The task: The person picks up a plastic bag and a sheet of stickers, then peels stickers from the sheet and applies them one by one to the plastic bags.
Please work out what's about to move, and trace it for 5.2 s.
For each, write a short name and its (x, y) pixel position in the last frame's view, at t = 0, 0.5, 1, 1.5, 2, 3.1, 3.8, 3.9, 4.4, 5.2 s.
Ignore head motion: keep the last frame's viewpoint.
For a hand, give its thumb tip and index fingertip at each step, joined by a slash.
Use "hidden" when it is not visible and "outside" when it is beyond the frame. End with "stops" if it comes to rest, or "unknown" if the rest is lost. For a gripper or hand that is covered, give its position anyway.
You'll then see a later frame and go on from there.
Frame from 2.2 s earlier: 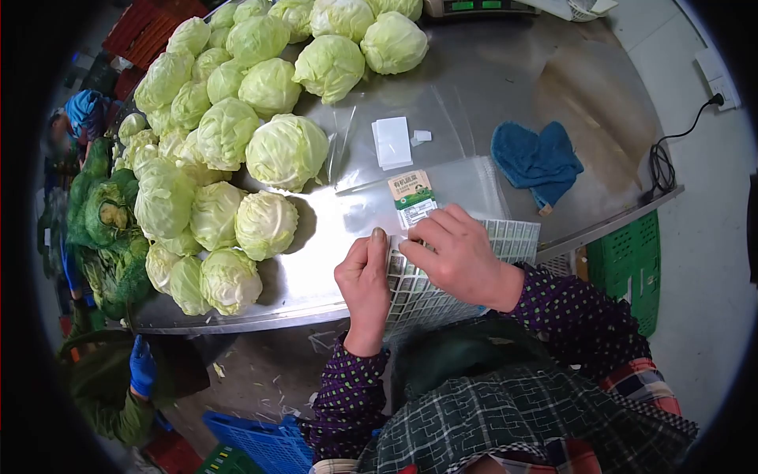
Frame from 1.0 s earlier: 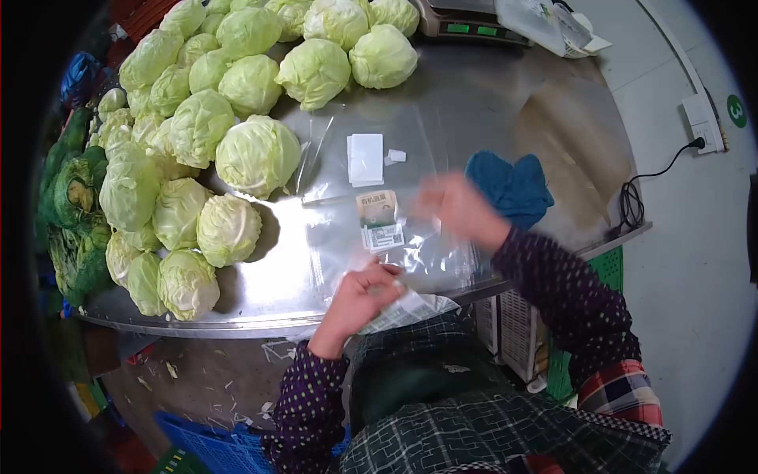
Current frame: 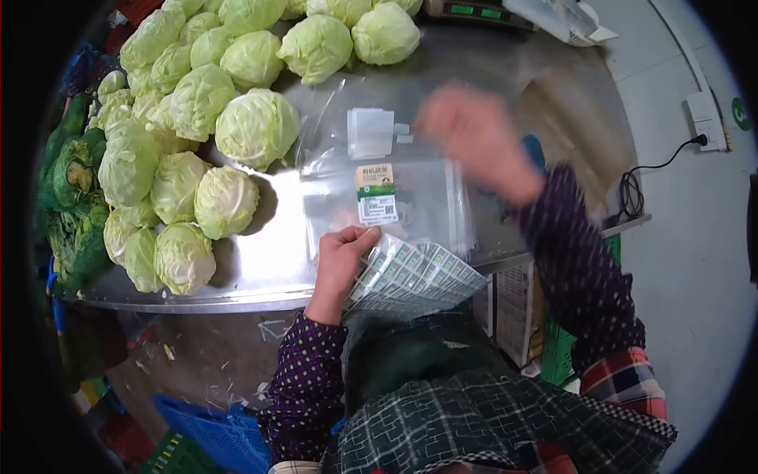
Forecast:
sheet of small green stickers: (409, 280) (395, 281) (393, 280) (395, 285) (398, 276) (385, 282) stops
clear labeled plastic bag: (379, 207) (379, 207) (379, 207) (379, 203) (371, 131) stops
left hand: (377, 231)/(381, 239) (375, 226)/(378, 236) (376, 229)/(378, 241) (383, 255)/(383, 256) (357, 239)/(362, 246) (345, 241)/(351, 240) (353, 245)/(358, 245) (355, 245)/(360, 248) (347, 240)/(351, 245) (358, 264)/(360, 257)
right hand: (415, 177)/(418, 164) (408, 254)/(408, 245) (414, 252)/(406, 245) (416, 208)/(428, 188) (423, 132)/(422, 122) (402, 255)/(391, 242) (415, 267)/(411, 257) (416, 267)/(414, 259) (408, 264)/(402, 248) (416, 271)/(412, 259)

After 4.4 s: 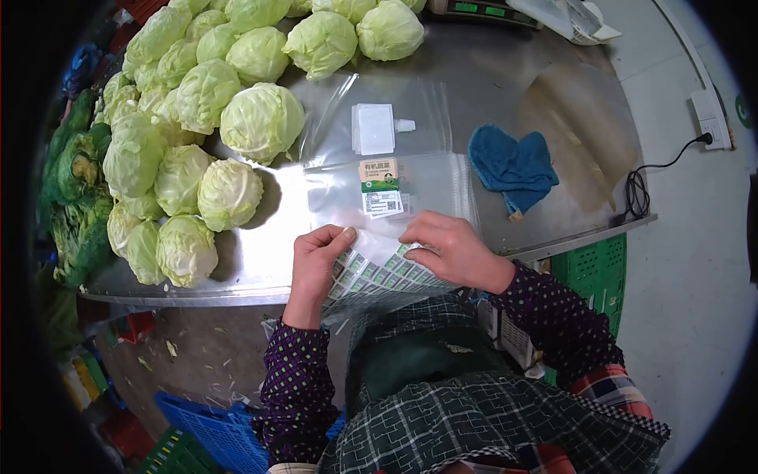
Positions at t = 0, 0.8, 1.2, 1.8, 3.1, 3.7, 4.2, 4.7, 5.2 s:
sheet of small green stickers: (381, 273) (384, 276) (379, 277) (376, 275) (398, 269) (393, 272) (394, 272) (397, 271) (391, 273)
clear labeled plastic bag: (384, 197) (384, 197) (384, 197) (384, 197) (368, 132) (376, 124) hidden hidden hidden
clear labeled plastic bag: hidden hidden hidden hidden (385, 198) (385, 198) (384, 196) (376, 117) (376, 118)
left hand: (350, 233)/(354, 238) (360, 256)/(362, 249) (356, 257)/(358, 248) (351, 238)/(355, 238) (377, 237)/(378, 243) (359, 219)/(364, 225) (369, 241)/(372, 243) (368, 235)/(371, 243) (355, 220)/(359, 229)
right hand: (411, 257)/(405, 241) (419, 264)/(415, 251) (417, 264)/(416, 253) (422, 257)/(423, 251) (433, 109)/(437, 116) (426, 250)/(422, 237) (414, 180)/(430, 173) (432, 94)/(435, 99) (434, 255)/(430, 238)

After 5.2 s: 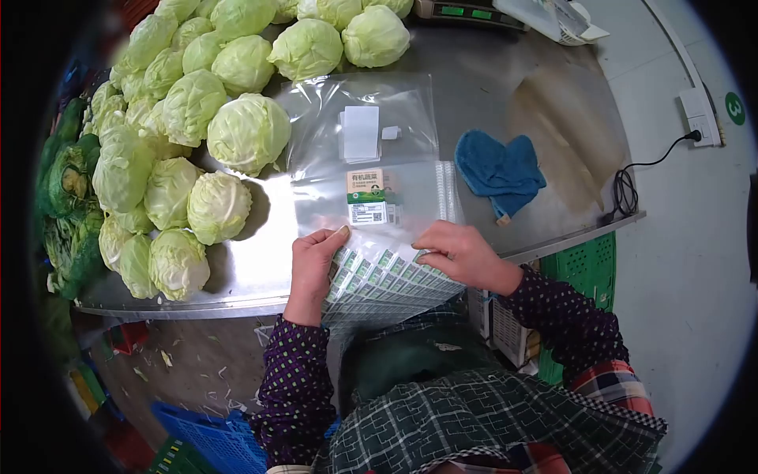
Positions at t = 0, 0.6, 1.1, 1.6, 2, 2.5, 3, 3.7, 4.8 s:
sheet of small green stickers: (381, 282) (384, 283) (387, 275) (383, 282) (383, 281) (398, 302) (382, 276) (375, 277) (366, 281)
clear labeled plastic bag: (370, 205) (370, 207) (365, 131) (361, 129) hidden hidden hidden hidden hidden
clear labeled plastic bag: hidden hidden (371, 207) (371, 207) (371, 207) (368, 207) (361, 130) hidden hidden
left hand: (344, 231)/(348, 239) (363, 253)/(364, 259) (358, 244)/(359, 255) (350, 230)/(354, 237) (350, 234)/(353, 243) (387, 279)/(385, 281) (351, 226)/(354, 238) (350, 225)/(352, 237) (340, 227)/(342, 240)
right hand: (423, 263)/(419, 247) (411, 192)/(424, 179) (418, 102)/(423, 105) (403, 269)/(395, 251) (400, 242)/(402, 235) (394, 233)/(396, 216) (407, 264)/(399, 239) (412, 256)/(410, 246) (407, 274)/(399, 252)

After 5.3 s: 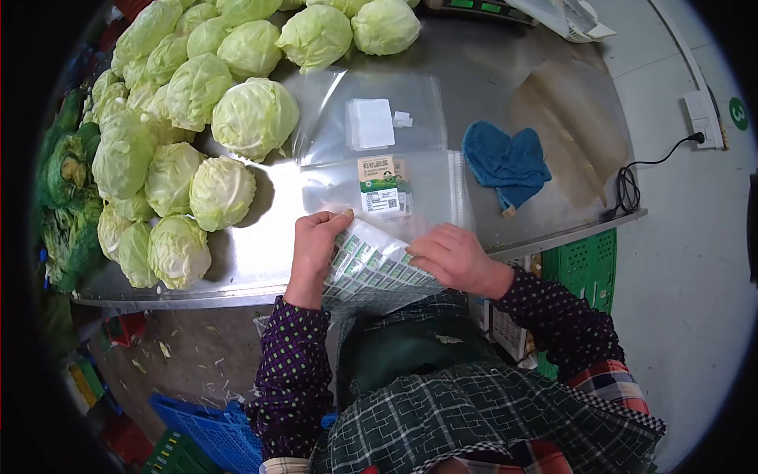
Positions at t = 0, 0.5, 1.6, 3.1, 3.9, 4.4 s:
sheet of small green stickers: (373, 268) (378, 268) (376, 274) (372, 269) (390, 266) (399, 268)
left hand: (348, 214)/(348, 225) (347, 215)/(348, 227) (329, 217)/(332, 227) (310, 206)/(290, 193) (356, 254)/(349, 234) (358, 253)/(351, 229)
right hand: (418, 263)/(415, 250) (429, 262)/(416, 251) (425, 230)/(425, 225) (431, 251)/(422, 233) (450, 220)/(445, 194) (465, 213)/(460, 203)

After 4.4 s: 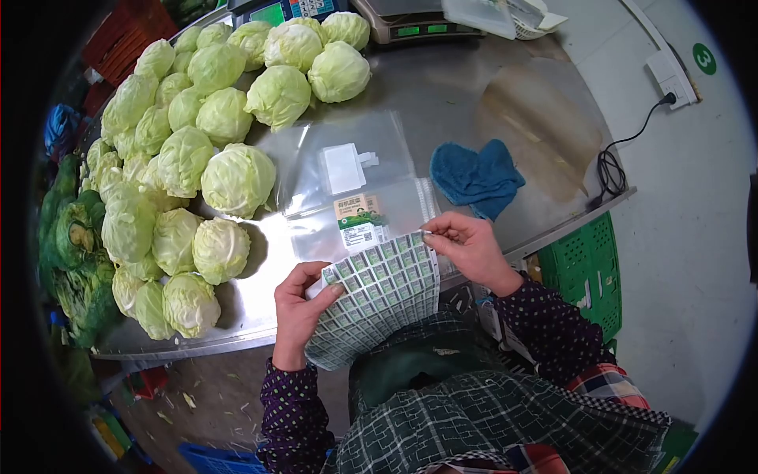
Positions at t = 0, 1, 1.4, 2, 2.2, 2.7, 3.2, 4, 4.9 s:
sheet of small green stickers: (377, 296) (372, 303) (376, 302) (383, 298) (377, 298) (362, 318) (370, 320) (384, 315) (382, 313)
clear labeled plastic bag: (359, 228) (359, 228) (359, 228) (359, 228) (359, 228) (359, 228) (358, 232) (342, 163) hidden
clear labeled plastic bag: hidden hidden hidden hidden hidden hidden hidden (358, 233) (342, 162)
left hand: (340, 288)/(331, 268) (334, 291)/(326, 274) (345, 290)/(339, 279) (355, 293)/(350, 285) (352, 287)/(348, 282) (338, 277)/(339, 279) (356, 292)/(354, 289) (378, 295)/(374, 291) (378, 295)/(374, 294)
right hand: (428, 237)/(423, 229) (421, 257)/(425, 249) (424, 260)/(428, 254) (415, 277)/(416, 262) (413, 268)/(407, 248) (410, 272)/(397, 266) (394, 225)/(407, 207) (391, 171)/(393, 175) (403, 128)/(402, 123)

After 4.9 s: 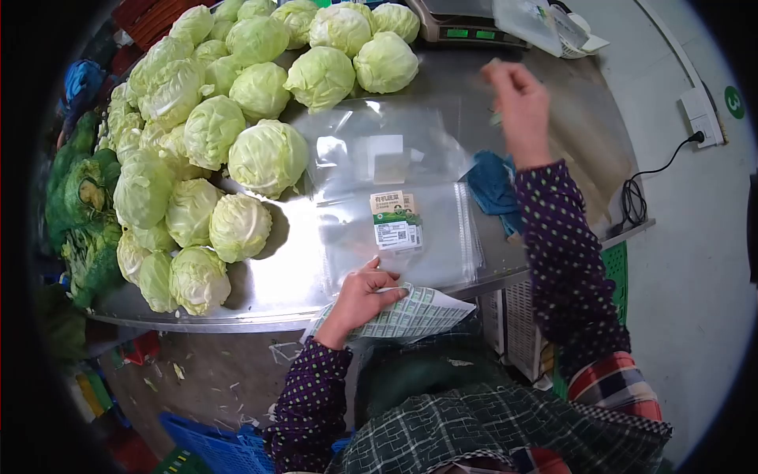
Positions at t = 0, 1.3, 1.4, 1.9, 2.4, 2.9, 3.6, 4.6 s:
sheet of small green stickers: (403, 314) (411, 309) (410, 316) (410, 299) (412, 293) (417, 295) (414, 296) (410, 300)
clear labeled plastic bag: (396, 231) (396, 231) (393, 230) (392, 159) (392, 159) hidden hidden hidden
clear labeled plastic bag: hidden hidden hidden (395, 229) (395, 229) (399, 213) (391, 164) hidden
clear labeled plastic bag: hidden hidden hidden hidden hidden hidden (396, 226) (400, 207)
left hand: (401, 295)/(396, 294) (404, 292)/(400, 290) (411, 311)/(411, 307) (394, 276)/(394, 274) (392, 277)/(390, 273) (397, 279)/(395, 274) (396, 273)/(392, 271) (395, 271)/(393, 272)
right hand: (452, 130)/(451, 124) (421, 238)/(423, 212) (414, 246)/(415, 229) (416, 262)/(410, 251) (432, 270)/(432, 266) (424, 254)/(414, 235) (414, 270)/(409, 259) (426, 211)/(428, 214)

